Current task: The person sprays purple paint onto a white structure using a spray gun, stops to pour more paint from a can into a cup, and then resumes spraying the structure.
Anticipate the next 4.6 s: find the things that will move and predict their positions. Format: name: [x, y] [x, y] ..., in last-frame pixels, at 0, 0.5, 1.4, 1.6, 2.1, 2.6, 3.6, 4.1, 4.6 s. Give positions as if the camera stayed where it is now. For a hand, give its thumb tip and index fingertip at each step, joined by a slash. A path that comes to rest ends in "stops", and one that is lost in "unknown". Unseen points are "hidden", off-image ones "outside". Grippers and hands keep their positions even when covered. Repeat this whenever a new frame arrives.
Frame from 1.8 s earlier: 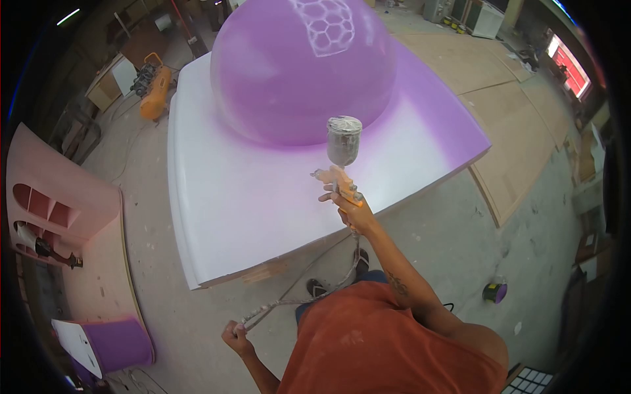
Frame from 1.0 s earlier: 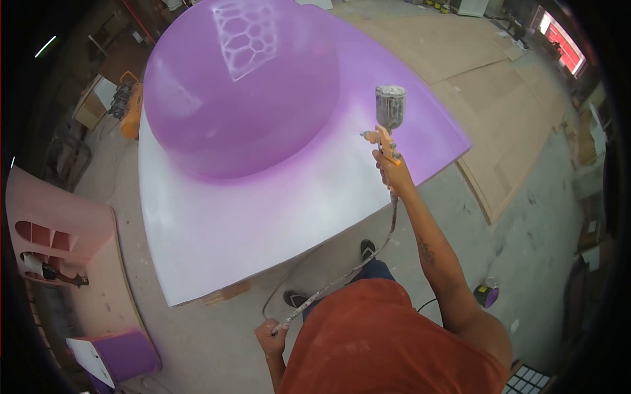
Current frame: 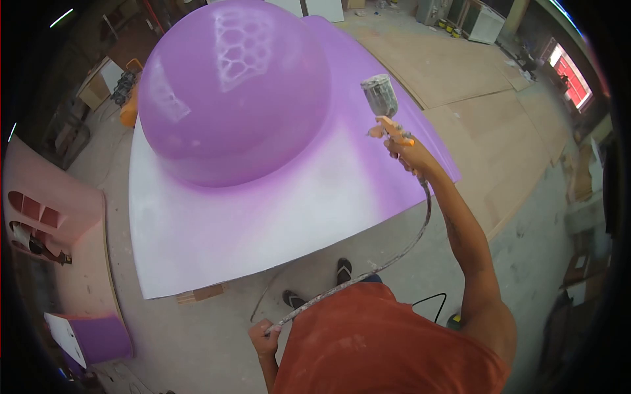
orange spray gun with metal cup: [386, 123] [387, 132] [396, 134] [407, 130] [390, 130] [382, 140] [386, 130] [392, 124] [408, 125]
paint-stained air hose: [375, 271] [362, 297] [352, 287] [351, 282] [356, 286] [351, 285] [379, 262] [368, 257] [407, 227]
left hand: [281, 324]/[271, 332] [250, 335]/[244, 342] [252, 331]/[244, 338] [263, 329]/[253, 335] [234, 332]/[237, 342] [249, 333]/[248, 341] [292, 314]/[285, 323] [276, 304]/[268, 311] [340, 296]/[340, 298]
right hand: [388, 142]/[393, 150] [383, 157]/[388, 166] [387, 152]/[391, 162] [396, 146]/[399, 155] [386, 149]/[394, 156] [376, 155]/[380, 162] [389, 148]/[391, 153] [394, 143]/[390, 146] [413, 135]/[408, 135]

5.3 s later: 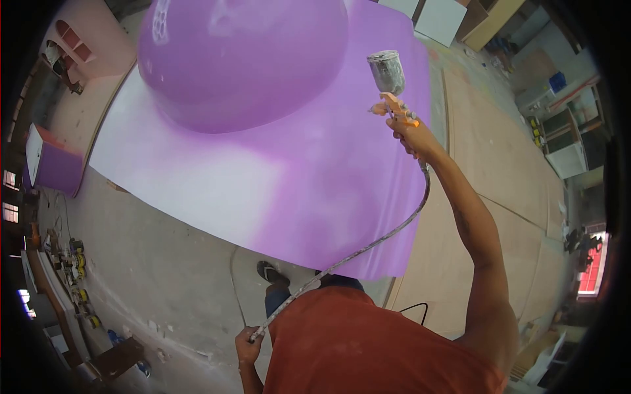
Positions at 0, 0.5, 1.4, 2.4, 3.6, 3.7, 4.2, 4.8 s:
orange spray gun with metal cup: [391, 100] [402, 54] [372, 148] [426, 195] [232, 234] [237, 236] [240, 232] [191, 225]
paint-stained air hose: [362, 251] [374, 212] [339, 300] [297, 292] [186, 269] [182, 266] [170, 273] [178, 302]
left hand: [261, 333]/[258, 329] [296, 332]/[293, 328] [224, 351]/[220, 351] [166, 308]/[167, 311] [114, 230]/[112, 231] [113, 229]/[110, 231] [115, 227]/[112, 228] [99, 261]/[94, 265]
right hand: [389, 121]/[399, 132] [398, 67]/[405, 80] [376, 179]/[379, 184] [399, 218]/[403, 197] [215, 242]/[220, 246] [220, 238]/[229, 240] [224, 231]/[233, 240] [175, 238]/[185, 249]

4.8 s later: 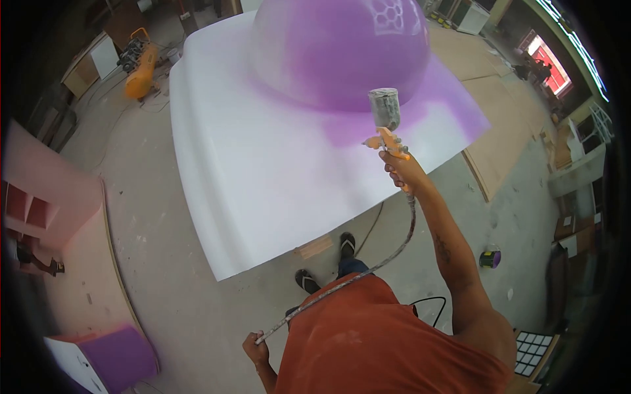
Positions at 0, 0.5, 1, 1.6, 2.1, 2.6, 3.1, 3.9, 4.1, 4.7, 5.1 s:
orange spray gun with metal cup: [387, 135] [395, 136] [392, 140] [391, 137] [371, 148] [224, 178] [222, 186] [436, 136] [362, 165] [198, 232] [371, 179]
paint-stained air hose: [360, 276] [380, 275] [367, 274] [350, 254] [307, 279] [275, 320] [259, 330] [372, 254] [327, 284] [254, 320] [333, 294]
left hand: [261, 332]/[259, 342] [296, 337]/[301, 346] [287, 316]/[291, 323] [269, 286]/[265, 292] [229, 318]/[226, 316] [182, 355]/[184, 362] [168, 353]/[167, 361] [283, 299]/[276, 301] [238, 314]/[233, 322] [192, 342]/[192, 349] [247, 316]/[241, 322]
right hand: [381, 155]/[387, 160] [396, 154]/[397, 161] [388, 157]/[391, 163] [381, 151]/[385, 158] [360, 162]/[368, 168] [219, 215]/[233, 223] [219, 220]/[231, 227] [425, 150]/[427, 156] [353, 186]/[357, 191] [201, 254]/[210, 257] [361, 200]/[366, 205]

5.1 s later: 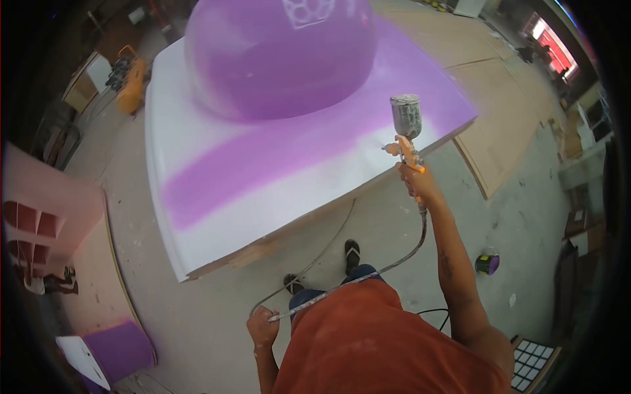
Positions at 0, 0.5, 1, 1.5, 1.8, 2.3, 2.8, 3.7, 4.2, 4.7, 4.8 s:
orange spray gun with metal cup: [406, 144] [467, 114] [304, 184] [280, 204] [422, 156] [465, 133] [305, 204] [437, 167] [455, 153] [274, 245] [242, 258]
paint-stained air hose: [370, 276] [423, 232] [324, 302] [309, 314] [383, 282] [424, 251] [336, 311] [393, 290] [417, 273] [332, 327] [321, 333]
left hand: [276, 310]/[270, 318] [344, 282]/[337, 285] [227, 343]/[235, 352] [217, 350]/[225, 357] [276, 310]/[276, 320] [328, 292]/[327, 303] [249, 355]/[259, 360] [294, 314]/[294, 323] [316, 308]/[317, 318] [255, 365]/[263, 370] [250, 371]/[259, 376]
right hand: [398, 166]/[403, 171] [458, 125]/[461, 131] [304, 211]/[315, 217] [281, 230]/[294, 233] [414, 179]/[421, 184] [458, 147]/[459, 153] [306, 233]/[316, 238] [428, 188]/[435, 195] [450, 173]/[450, 179] [279, 270]/[289, 267] [248, 281]/[259, 279]

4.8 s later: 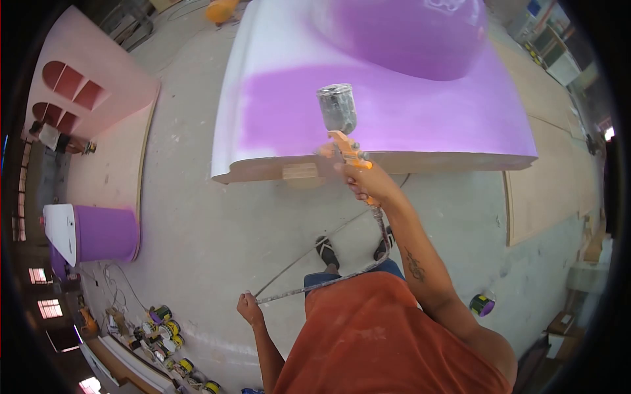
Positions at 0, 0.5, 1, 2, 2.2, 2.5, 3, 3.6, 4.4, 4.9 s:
orange spray gun with metal cup: [344, 142] [297, 144] [437, 164] [521, 169] [520, 168] [509, 152] [500, 42] [550, 143] [505, 115] [439, 85]
paint-stained air hose: [340, 279] [327, 282] [376, 281] [439, 246] [443, 253] [431, 264] [424, 283] [485, 253] [435, 245] [398, 250]
left hand: [246, 292]/[252, 301] [243, 294]/[250, 301] [277, 266]/[276, 277] [350, 237]/[344, 246] [346, 238]/[339, 249] [318, 240]/[315, 253] [247, 295]/[261, 316] [382, 224]/[373, 241] [311, 240]/[313, 256] [284, 247]/[285, 264]
right hand: [338, 167]/[347, 171] [292, 164]/[294, 173] [425, 183]/[426, 191] [512, 172]/[509, 179] [511, 175]/[508, 183] [502, 168]/[502, 175] [514, 67]/[516, 88] [544, 154]/[545, 161] [502, 133]/[504, 142] [437, 108]/[442, 117]

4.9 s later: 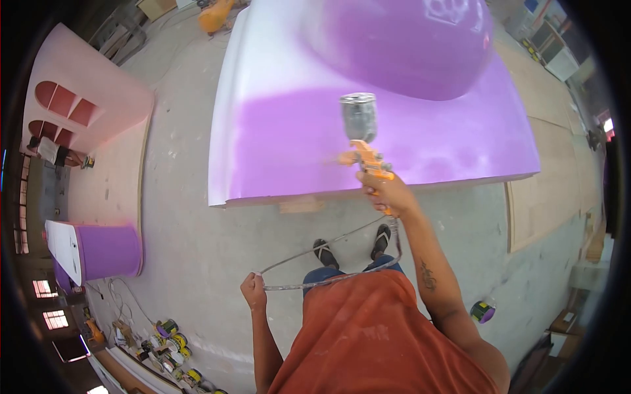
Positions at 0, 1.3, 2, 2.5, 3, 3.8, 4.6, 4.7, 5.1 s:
orange spray gun with metal cup: [365, 151] [392, 125] [453, 123] [541, 137] [485, 124] [365, 101] [544, 123] stops
paint-stained air hose: [350, 276] [356, 265] [397, 252] [486, 235] [430, 254] [362, 262] [501, 221] stops
left hand: [257, 274]/[259, 286] [260, 279]/[261, 290] [292, 268]/[288, 281] [408, 244]/[400, 256] [326, 265]/[329, 278] [265, 294]/[269, 306] [436, 229]/[427, 241] [432, 225]/[423, 237] [430, 205]/[420, 218]
right hand: [358, 177]/[367, 181] [384, 146]/[389, 153] [442, 137]/[445, 144] [533, 142]/[532, 150] [478, 137]/[478, 145] [356, 121]/[363, 126] [538, 130]/[536, 135] stops

